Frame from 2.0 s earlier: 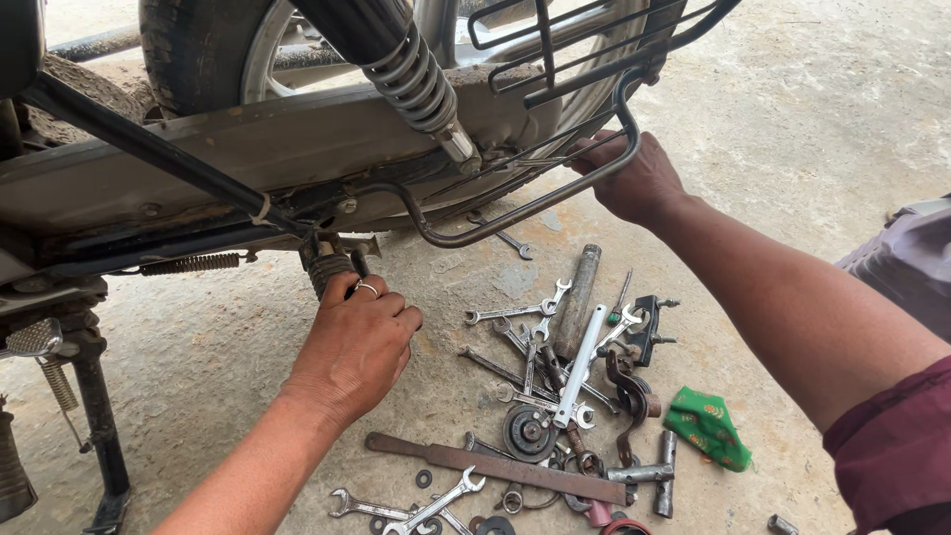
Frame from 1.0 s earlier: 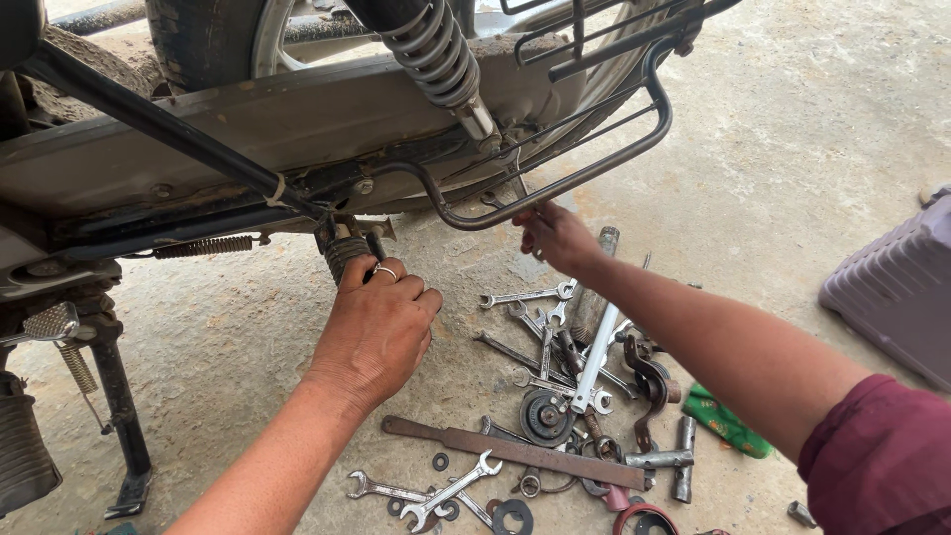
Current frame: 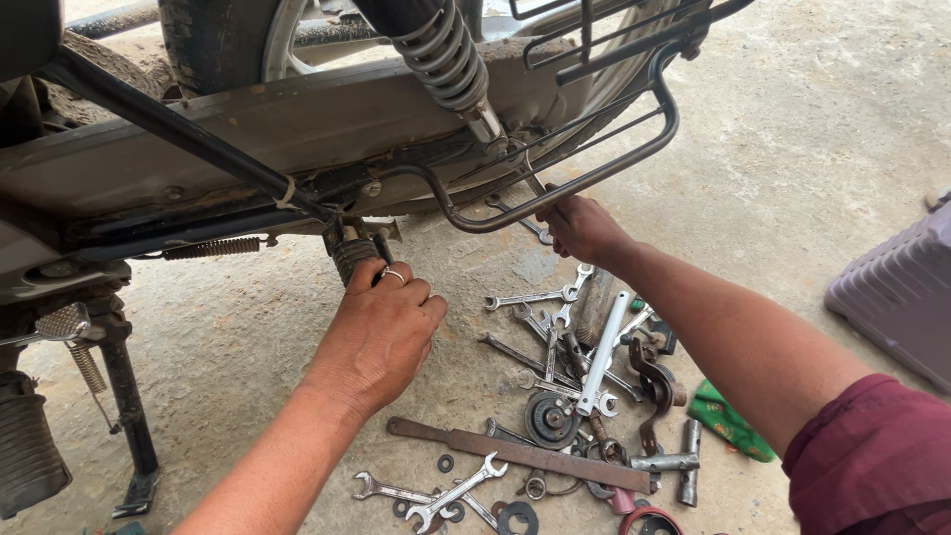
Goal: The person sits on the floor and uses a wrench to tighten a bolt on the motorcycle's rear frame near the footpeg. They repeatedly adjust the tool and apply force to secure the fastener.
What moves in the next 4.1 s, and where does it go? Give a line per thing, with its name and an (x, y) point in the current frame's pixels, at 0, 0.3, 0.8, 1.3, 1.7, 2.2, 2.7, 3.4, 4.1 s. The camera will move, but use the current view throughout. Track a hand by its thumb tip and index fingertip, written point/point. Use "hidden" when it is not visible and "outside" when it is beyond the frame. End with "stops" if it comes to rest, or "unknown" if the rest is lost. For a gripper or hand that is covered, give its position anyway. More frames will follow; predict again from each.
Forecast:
large open-ended steel wrench: (535, 186) (535, 185) (530, 189) (652, 118) (603, 192) (552, 160) (481, 259) (533, 134) (364, 80)
left hand: (426, 329)/(429, 318) (421, 327)/(430, 320) (423, 332)/(428, 320) (424, 324)/(431, 318) (427, 324)/(430, 307) (426, 330)/(430, 315) (413, 311)/(414, 323) (448, 340)/(437, 323) (269, 142)/(233, 83)
right hand: (543, 208)/(543, 221) (542, 206)/(544, 216) (529, 206)/(540, 236) (656, 164)/(665, 176) (622, 206)/(631, 209) (576, 174)/(578, 171) (490, 274)/(492, 302) (565, 157)/(565, 166) (421, 117)/(417, 93)

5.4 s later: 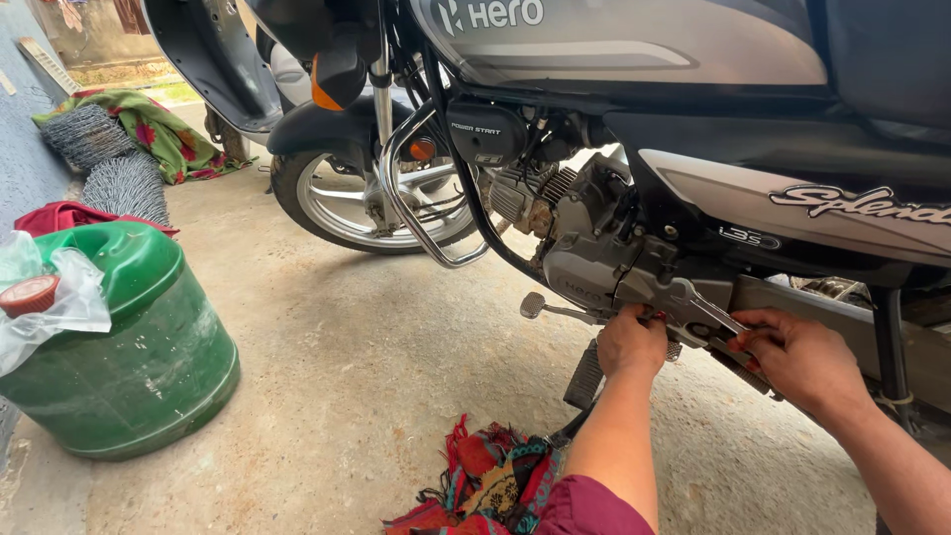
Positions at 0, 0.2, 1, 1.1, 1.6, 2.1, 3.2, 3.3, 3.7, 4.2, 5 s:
large open-ended steel wrench: (716, 314) (719, 323) (766, 350) (797, 351) outside outside outside outside outside (942, 427) outside
left hand: (659, 318)/(644, 313) (673, 326)/(643, 317) (727, 324)/(715, 338) (738, 329)/(737, 348) (822, 402)/(820, 406) (882, 471)/(828, 463) (879, 478)/(833, 412) (873, 474)/(836, 409) (883, 475)/(828, 382) (869, 461)/(823, 371) (852, 389)/(845, 415)
right hand: (746, 341)/(737, 323) (747, 348)/(745, 334) (791, 363)/(788, 342) (832, 360)/(830, 345) outside outside outside outside outside outside outside

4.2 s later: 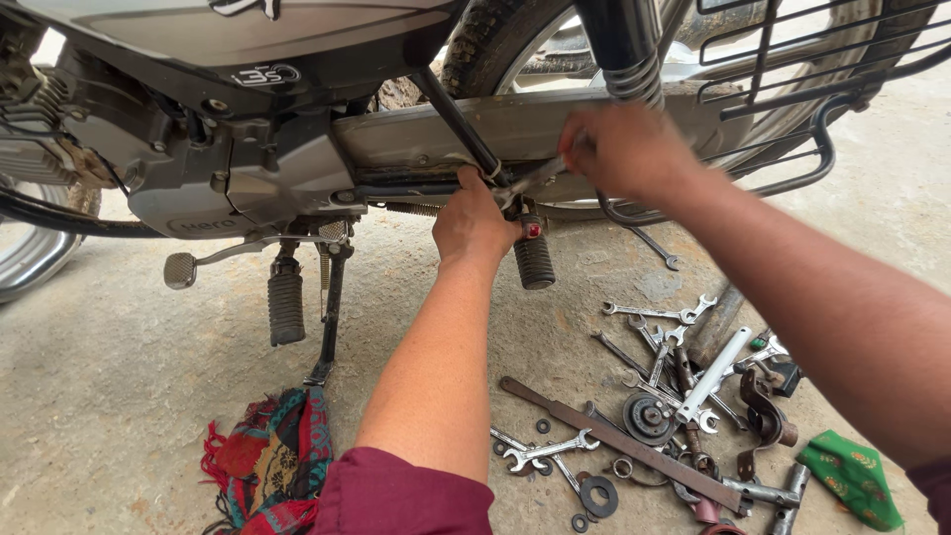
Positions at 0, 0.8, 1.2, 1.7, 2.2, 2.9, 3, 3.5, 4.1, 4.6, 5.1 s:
large open-ended steel wrench: (538, 177) (544, 139) (545, 140) (545, 141) (547, 136) (539, 164) (531, 175) (539, 181) (559, 167) (582, 158) (593, 171)
left hand: (525, 231)/(469, 182) (494, 184)/(503, 206) (497, 193)/(511, 205) (467, 166)/(480, 178) (482, 202)/(477, 207) (493, 227)/(486, 224) (503, 228)/(487, 228) (556, 253)/(515, 253) (556, 250)/(516, 254) (555, 260)/(523, 248) (549, 260)/(520, 246)
right hand: (570, 158)/(567, 153) (577, 110)/(574, 101) (577, 107)/(576, 99) (580, 112)/(576, 101) (580, 108)/(577, 94) (561, 137)/(554, 127) (556, 145)/(549, 135) (561, 143)/(545, 135) (584, 140)/(573, 134) (605, 130)/(593, 129) (620, 140)/(607, 137)

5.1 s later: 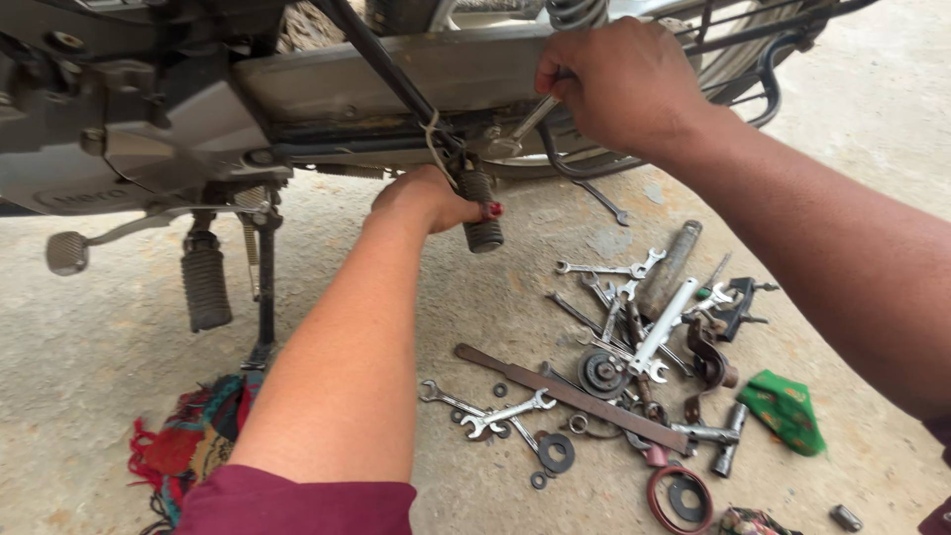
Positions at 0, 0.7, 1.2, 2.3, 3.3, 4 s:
large open-ended steel wrench: (535, 116) (506, 362) (488, 352) stops
small dull steel wrench: hidden hidden hidden hidden (586, 307) (518, 100)
round black metal pulley: (605, 373) (605, 373) (602, 373) (505, 399) stops
long silver tubular box spanner: (664, 324) (664, 324) (664, 324) (663, 314) (681, 337) (681, 337)
left hand: (495, 220)/(465, 206) (483, 194)/(461, 184) (501, 215)/(456, 185) (495, 211)/(447, 181) (502, 214)/(451, 188) (487, 219)/(447, 198)
right hand: (563, 83)/(550, 79) (533, 337)/(503, 319) (600, 339)/(578, 329) (622, 368)/(610, 358) (592, 297)/(594, 292) (533, 83)/(547, 78)

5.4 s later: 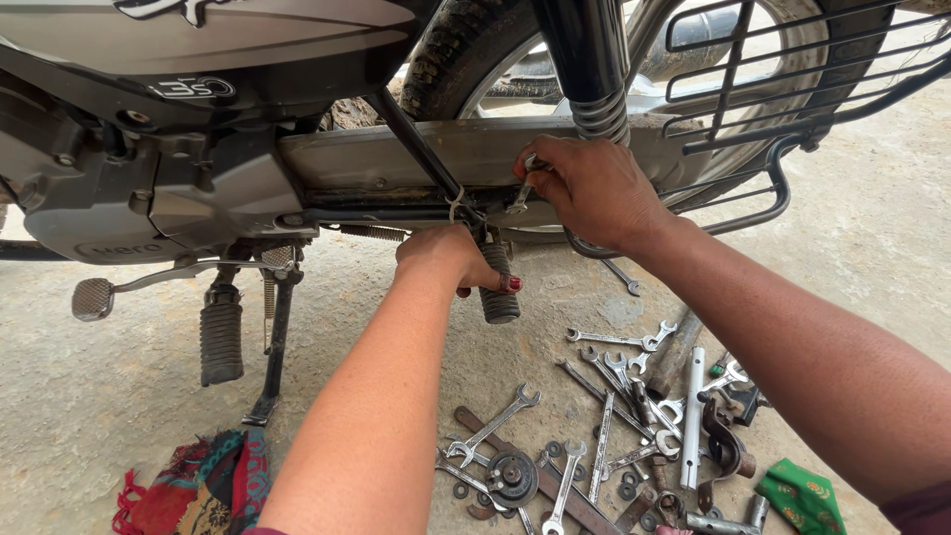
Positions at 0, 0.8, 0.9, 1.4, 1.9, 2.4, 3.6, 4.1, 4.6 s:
small dull steel wrench: (525, 186) (541, 187) (536, 187) (508, 194) (522, 190) hidden hidden hidden (544, 308)
left hand: (517, 295)/(464, 276) (503, 228)/(494, 210) (503, 227)/(497, 209) (502, 207)/(501, 187) (512, 189)/(508, 187) (512, 184)/(502, 187) (520, 187)/(511, 193) (523, 185)/(513, 192) (544, 216)/(545, 218)
right hand: (532, 177)/(527, 168) (546, 170)/(554, 164) (534, 170)/(546, 161) (507, 174)/(517, 168) (498, 167)/(495, 144) (454, 134)/(446, 143) (448, 107)/(451, 124) (459, 124)/(466, 138) (507, 158)/(510, 165)

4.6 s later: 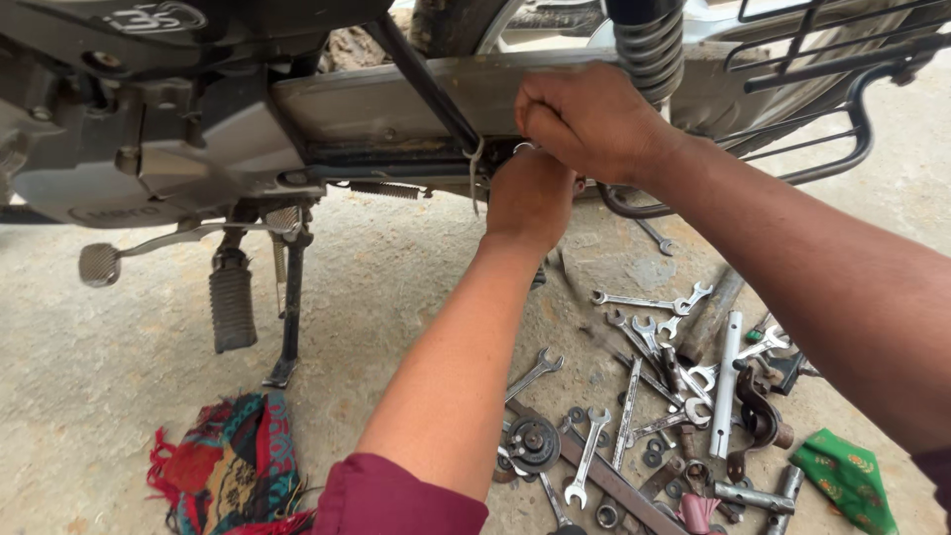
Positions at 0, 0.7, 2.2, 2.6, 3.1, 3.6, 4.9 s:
small dull steel wrench: (566, 278) (546, 377) (578, 135) (556, 147) (578, 147) (572, 149) (550, 164)
left hand: (567, 177)/(567, 180) (530, 172)/(523, 154) (517, 201)/(496, 179) (527, 206)/(507, 173) (524, 202)/(513, 171) (523, 203)/(512, 169) (527, 214)/(519, 171)
right hand: (527, 109)/(530, 118) (567, 406)/(569, 382) (582, 107)/(582, 97) (557, 126)/(561, 117) (597, 130)/(608, 119) (583, 151)/(579, 135) (563, 164)/(602, 152)

